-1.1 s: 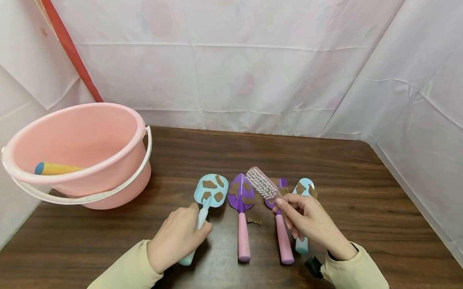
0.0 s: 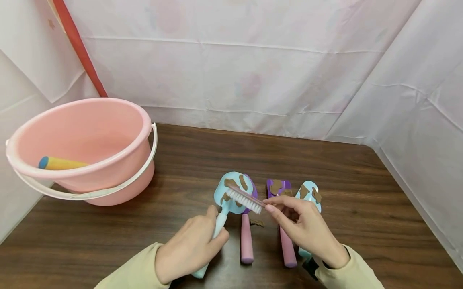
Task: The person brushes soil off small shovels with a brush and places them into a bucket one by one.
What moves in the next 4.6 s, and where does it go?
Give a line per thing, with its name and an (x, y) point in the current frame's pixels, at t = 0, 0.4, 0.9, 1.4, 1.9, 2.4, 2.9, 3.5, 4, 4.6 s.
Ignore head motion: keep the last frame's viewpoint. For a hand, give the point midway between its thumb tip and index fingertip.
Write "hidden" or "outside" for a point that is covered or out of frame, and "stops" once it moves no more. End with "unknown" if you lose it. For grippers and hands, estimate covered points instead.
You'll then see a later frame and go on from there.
pink scrub brush: (255, 202) (252, 209) (257, 206) (268, 191) (277, 187) (262, 214) (264, 212) (278, 190) (268, 200) (264, 205)
light blue shovel with a broad, squarish blade: (227, 207) (230, 214) (232, 214) (232, 216) (230, 215) (226, 214) (227, 214) (230, 215) stops
left hand: (214, 231) (218, 233) (218, 239) (217, 242) (217, 240) (214, 236) (214, 238) (216, 241) stops
right hand: (260, 209) (253, 215) (257, 212) (269, 200) (278, 195) (263, 219) (265, 216) (280, 197) (271, 207) (266, 211)

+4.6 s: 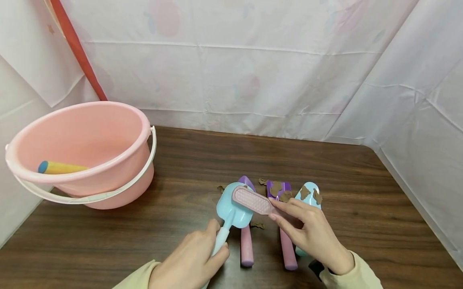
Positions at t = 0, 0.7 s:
pink scrub brush: (263, 206) (278, 186)
right hand: (265, 212) (279, 195)

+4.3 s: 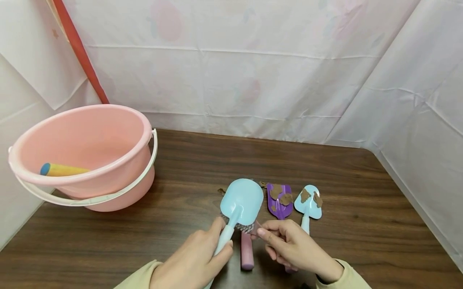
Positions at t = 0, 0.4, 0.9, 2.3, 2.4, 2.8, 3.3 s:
pink scrub brush: (252, 229) (267, 212) (270, 197) (267, 213) (269, 209) (270, 196) (276, 195)
right hand: (254, 241) (260, 225) (269, 215) (261, 225) (264, 222) (271, 216) (278, 212)

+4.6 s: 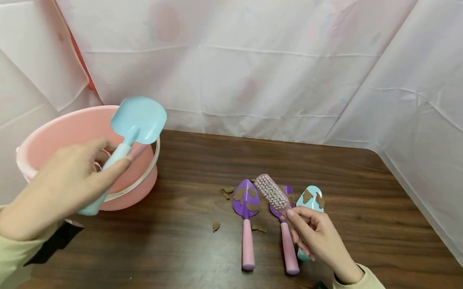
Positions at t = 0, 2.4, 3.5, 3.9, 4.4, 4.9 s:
light blue shovel with a broad, squarish blade: (131, 137) hidden (79, 168) stops
left hand: (114, 163) (76, 168) (167, 202) (209, 225) (232, 240) (242, 240)

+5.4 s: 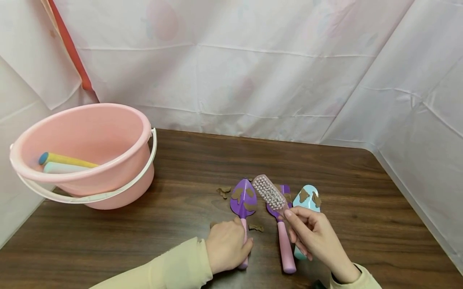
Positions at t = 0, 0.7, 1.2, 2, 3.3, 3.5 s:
pink scrub brush: (277, 201) (277, 202) (277, 202) (260, 217) (263, 202) (265, 199)
pointed purple trowel with pink handle: (243, 217) (242, 216) (238, 212) (232, 221) stops
left hand: (239, 238) (231, 234) (228, 237) (226, 243) (225, 252) (224, 252)
right hand: (282, 222) (282, 222) (285, 224) (266, 225) (269, 213) (270, 210)

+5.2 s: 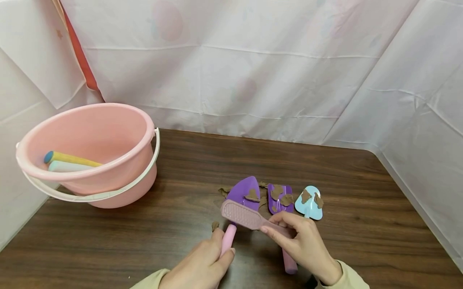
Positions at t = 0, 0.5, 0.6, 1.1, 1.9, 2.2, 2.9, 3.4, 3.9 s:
pink scrub brush: (254, 220) (268, 200) (278, 191) (281, 190) (252, 218) (260, 205) (282, 188) (264, 211) (254, 225)
pointed purple trowel with pink handle: (233, 225) (234, 231) (236, 234) (233, 229) (233, 225) (234, 229) (231, 228) (232, 217) (234, 221)
left hand: (225, 252) (223, 261) (223, 262) (222, 257) (224, 254) (224, 257) (222, 255) (223, 246) (226, 247)
right hand: (261, 230) (273, 211) (281, 206) (287, 204) (256, 228) (263, 218) (285, 205) (267, 225) (255, 234)

